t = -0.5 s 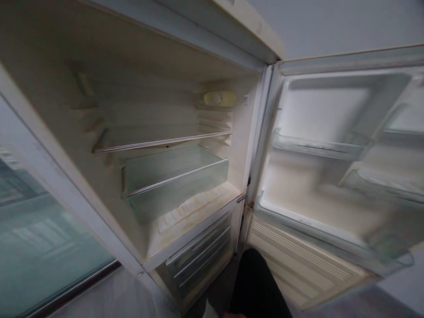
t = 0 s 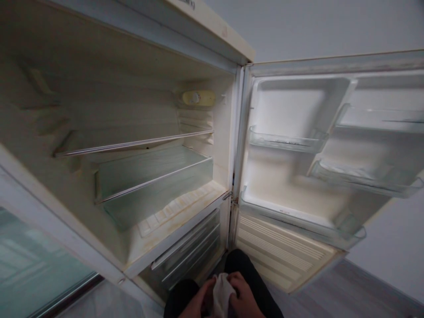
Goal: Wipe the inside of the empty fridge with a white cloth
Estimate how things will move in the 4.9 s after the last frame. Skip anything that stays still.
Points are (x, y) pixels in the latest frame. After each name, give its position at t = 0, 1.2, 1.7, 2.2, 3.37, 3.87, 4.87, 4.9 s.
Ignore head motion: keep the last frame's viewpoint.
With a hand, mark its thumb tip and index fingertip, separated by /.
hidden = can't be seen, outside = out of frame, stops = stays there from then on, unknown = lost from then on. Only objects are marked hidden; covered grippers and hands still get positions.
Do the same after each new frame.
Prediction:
white cloth: (222, 293) hidden hidden (308, 123) hidden (242, 121) (290, 113) (291, 114)
left hand: outside/(223, 279) (284, 282)/(290, 271) (251, 212)/(249, 203) (256, 214)/(253, 203) (253, 213)/(253, 204) stops

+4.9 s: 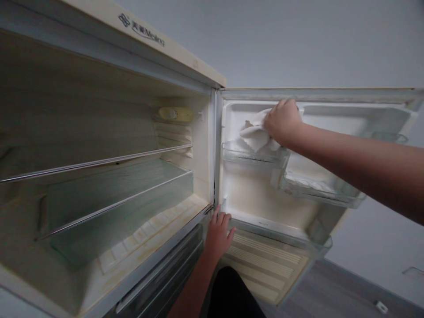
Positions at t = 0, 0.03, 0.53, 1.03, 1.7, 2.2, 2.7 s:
white cloth: (260, 132) (260, 132) (221, 117) (232, 169) (249, 168) (248, 167) (242, 262)
right hand: (272, 121)/(274, 122) (273, 124)/(275, 125) (233, 138)/(232, 133) (238, 157)/(234, 154) (264, 156)/(247, 145) (259, 157)/(248, 151) (249, 244)/(243, 241)

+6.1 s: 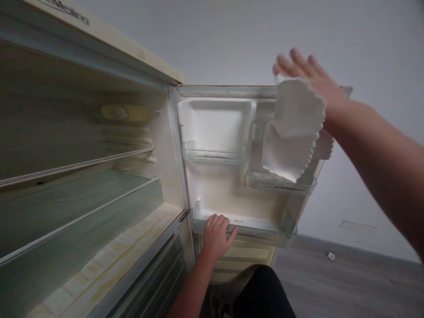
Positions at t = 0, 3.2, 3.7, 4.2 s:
white cloth: (296, 128) (269, 116) (271, 123) (275, 123)
right hand: (255, 153)/(258, 158) (274, 115)/(284, 117) (291, 123)/(286, 126) (292, 124)/(286, 128)

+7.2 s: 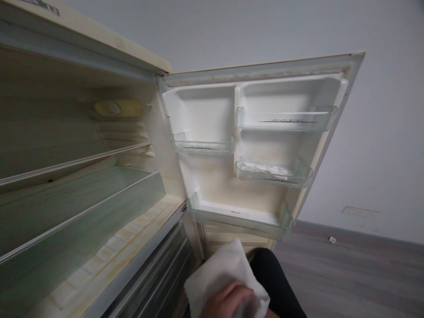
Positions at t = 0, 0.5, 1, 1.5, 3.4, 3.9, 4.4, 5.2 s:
white cloth: hidden hidden (282, 176) (257, 174) hidden (269, 199) (293, 171) (269, 155)

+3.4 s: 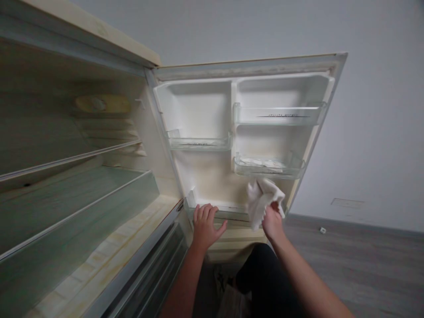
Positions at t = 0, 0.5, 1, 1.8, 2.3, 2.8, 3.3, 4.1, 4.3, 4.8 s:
white cloth: hidden (265, 192) (287, 165) (264, 151) (247, 147) (252, 150) (198, 176) (208, 187) (198, 175) (214, 195)

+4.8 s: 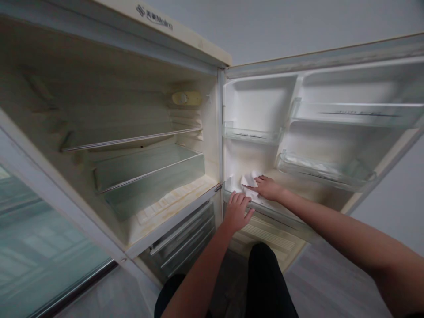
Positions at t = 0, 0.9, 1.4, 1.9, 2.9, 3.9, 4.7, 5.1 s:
white cloth: (249, 185) (287, 210) (237, 184) (233, 194) (302, 225) (257, 204) (255, 200) (236, 193)
left hand: (254, 211)/(252, 202) (256, 209)/(255, 202) (254, 213)/(253, 196) (254, 230)/(254, 206) (236, 204)/(225, 187) (228, 204)/(231, 187) (237, 194)/(232, 181) (237, 195)/(232, 185)
right hand: (256, 189)/(250, 188) (299, 198)/(295, 197) (238, 182)/(237, 181) (231, 190)/(228, 194) (293, 213)/(287, 214) (255, 198)/(259, 205) (252, 195)/(252, 201) (231, 190)/(228, 189)

